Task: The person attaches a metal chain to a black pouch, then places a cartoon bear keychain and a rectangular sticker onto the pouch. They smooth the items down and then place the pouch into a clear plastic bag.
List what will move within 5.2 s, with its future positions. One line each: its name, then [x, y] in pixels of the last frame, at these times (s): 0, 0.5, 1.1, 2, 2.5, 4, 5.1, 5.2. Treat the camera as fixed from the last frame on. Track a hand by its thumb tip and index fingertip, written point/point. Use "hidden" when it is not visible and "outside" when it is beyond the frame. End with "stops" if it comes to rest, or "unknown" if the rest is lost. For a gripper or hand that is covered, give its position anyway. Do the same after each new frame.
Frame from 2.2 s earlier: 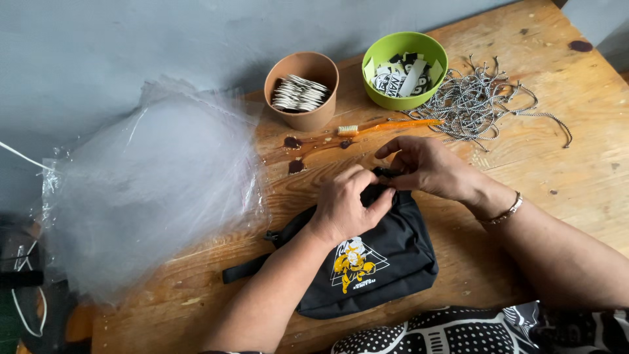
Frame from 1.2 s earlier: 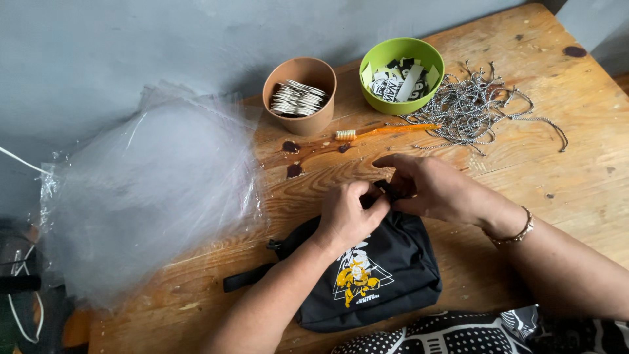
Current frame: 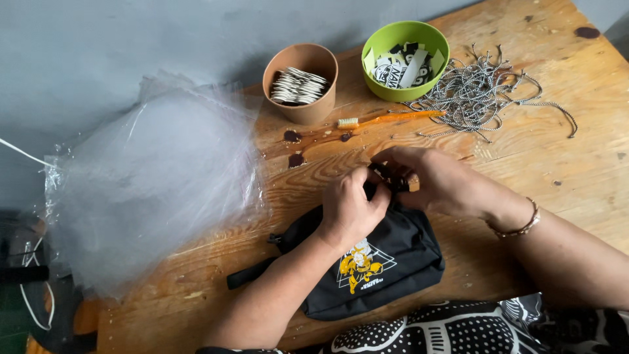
orange toothbrush: [390, 117] [390, 117] [390, 117] [390, 117] [390, 117] [390, 117] [385, 132] [385, 133]
left hand: [384, 183]/[378, 185] [383, 182]/[375, 184] [378, 176]/[375, 179] [367, 173]/[363, 181] [372, 176]/[361, 179] [379, 185]/[371, 179] [378, 178]/[369, 184] [379, 178]/[370, 184]
right hand: [397, 201]/[372, 163] [395, 193]/[371, 148] [382, 194]/[368, 146] [392, 186]/[369, 151] [386, 186]/[356, 152] [388, 192]/[382, 173] [421, 149]/[429, 156] [415, 148]/[429, 144]

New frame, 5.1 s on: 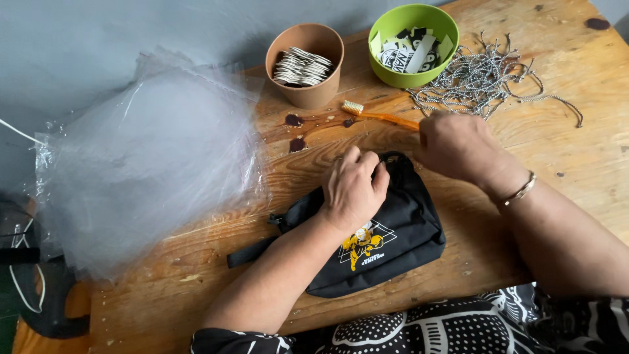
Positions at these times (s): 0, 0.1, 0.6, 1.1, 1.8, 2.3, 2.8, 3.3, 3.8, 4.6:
black-and-white chain-like cord: hidden hidden [427, 146] [415, 151] [432, 151] [410, 159] [402, 162] [393, 165] hidden hidden
left hand: [382, 165]/[373, 171] [383, 165]/[374, 171] [385, 164]/[380, 169] [389, 168]/[381, 171] [388, 166]/[384, 170] [384, 165]/[379, 167] [385, 166]/[390, 160] stops
right hand: [426, 137]/[433, 145] [420, 136]/[435, 132] [432, 144]/[411, 134] [418, 152]/[406, 154] [427, 144]/[427, 152] [417, 153]/[396, 152] [405, 156]/[399, 156] [403, 173]/[415, 172] [396, 167]/[407, 165] [394, 166]/[404, 161]

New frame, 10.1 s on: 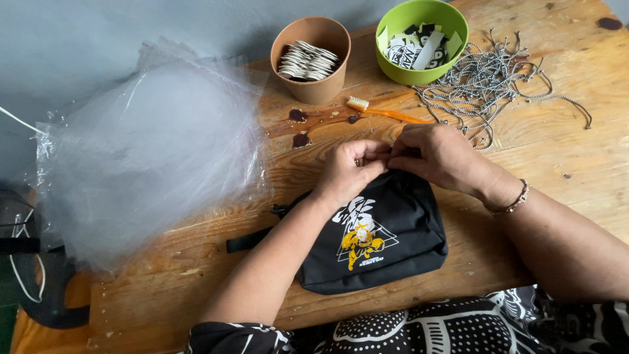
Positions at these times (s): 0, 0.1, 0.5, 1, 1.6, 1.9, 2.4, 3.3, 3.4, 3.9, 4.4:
left hand: [388, 162]/[394, 147] [388, 163]/[391, 147] [383, 167]/[381, 130] [378, 166]/[369, 129] [377, 167]/[373, 126] [376, 165]/[378, 129] [382, 166]/[376, 139] [377, 164]/[380, 136] [376, 163]/[380, 137] [378, 167]/[382, 133] [376, 168]/[378, 137]

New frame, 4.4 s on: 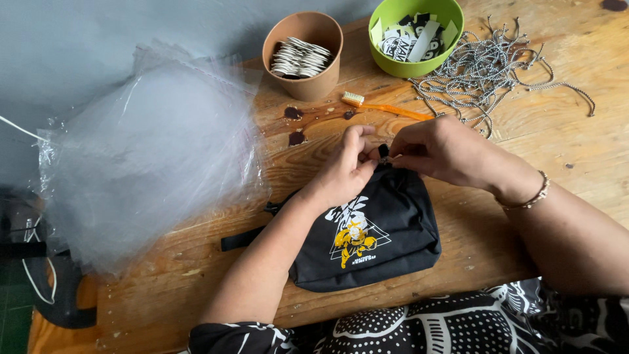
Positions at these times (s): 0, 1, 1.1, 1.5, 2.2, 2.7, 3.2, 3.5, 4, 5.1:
black-and-white chain-like cord: [387, 162] [383, 160] [382, 160] [381, 160] [379, 160] [380, 156] [377, 150] [373, 159] [366, 161] [360, 174]
left hand: [373, 164]/[374, 132] [374, 157]/[384, 132] [374, 157]/[384, 133] [374, 156]/[385, 137] [371, 158]/[387, 142] [371, 157]/[386, 141] [371, 153]/[378, 129] [367, 148]/[376, 138] [290, 63]/[300, 66] [291, 44]/[296, 58]
right hand: [394, 164]/[397, 161] [400, 170]/[393, 174] [401, 164]/[392, 169] [398, 172]/[386, 168] [409, 163]/[383, 168] [394, 158]/[389, 164] [375, 161]/[376, 167] [374, 171]/[372, 174] [369, 172]/[381, 179] [363, 181]/[367, 179]

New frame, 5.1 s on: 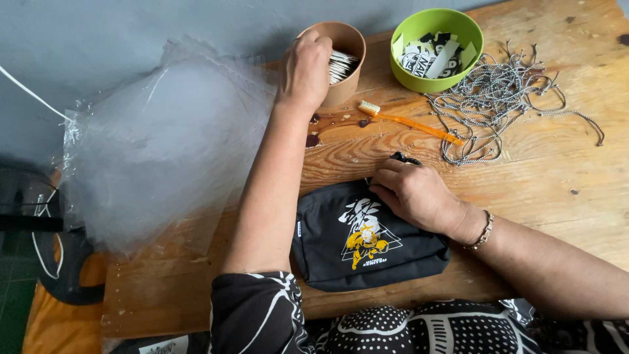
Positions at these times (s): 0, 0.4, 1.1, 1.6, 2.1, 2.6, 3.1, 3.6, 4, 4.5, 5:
black-and-white chain-like cord: [370, 181] [368, 181] [374, 169] [379, 161] [376, 161] [374, 163] [376, 161] [382, 158] stops
cartoon bear-like skull tag: hidden [344, 37] [363, 170] [351, 197] [363, 189] [371, 178] [374, 180] [379, 182] [380, 182] [382, 183] [382, 188]
left hand: [314, 52]/[318, 65] [328, 42]/[327, 45] [355, 161]/[359, 147] [358, 188]/[358, 160] [362, 180]/[357, 144] [364, 165]/[359, 137] [372, 164]/[371, 148] [382, 169]/[383, 153] [376, 164]/[380, 151] [381, 167]/[385, 151] [381, 158]/[377, 146]
right hand: [372, 188]/[376, 187] [372, 189]/[376, 187] [375, 186]/[374, 180] [384, 173]/[381, 175] [381, 171]/[381, 178] [383, 174]/[378, 167] [382, 166]/[384, 164] [386, 164]/[388, 164] [388, 160]/[391, 162] [387, 163]/[389, 163] [386, 164]/[387, 158]

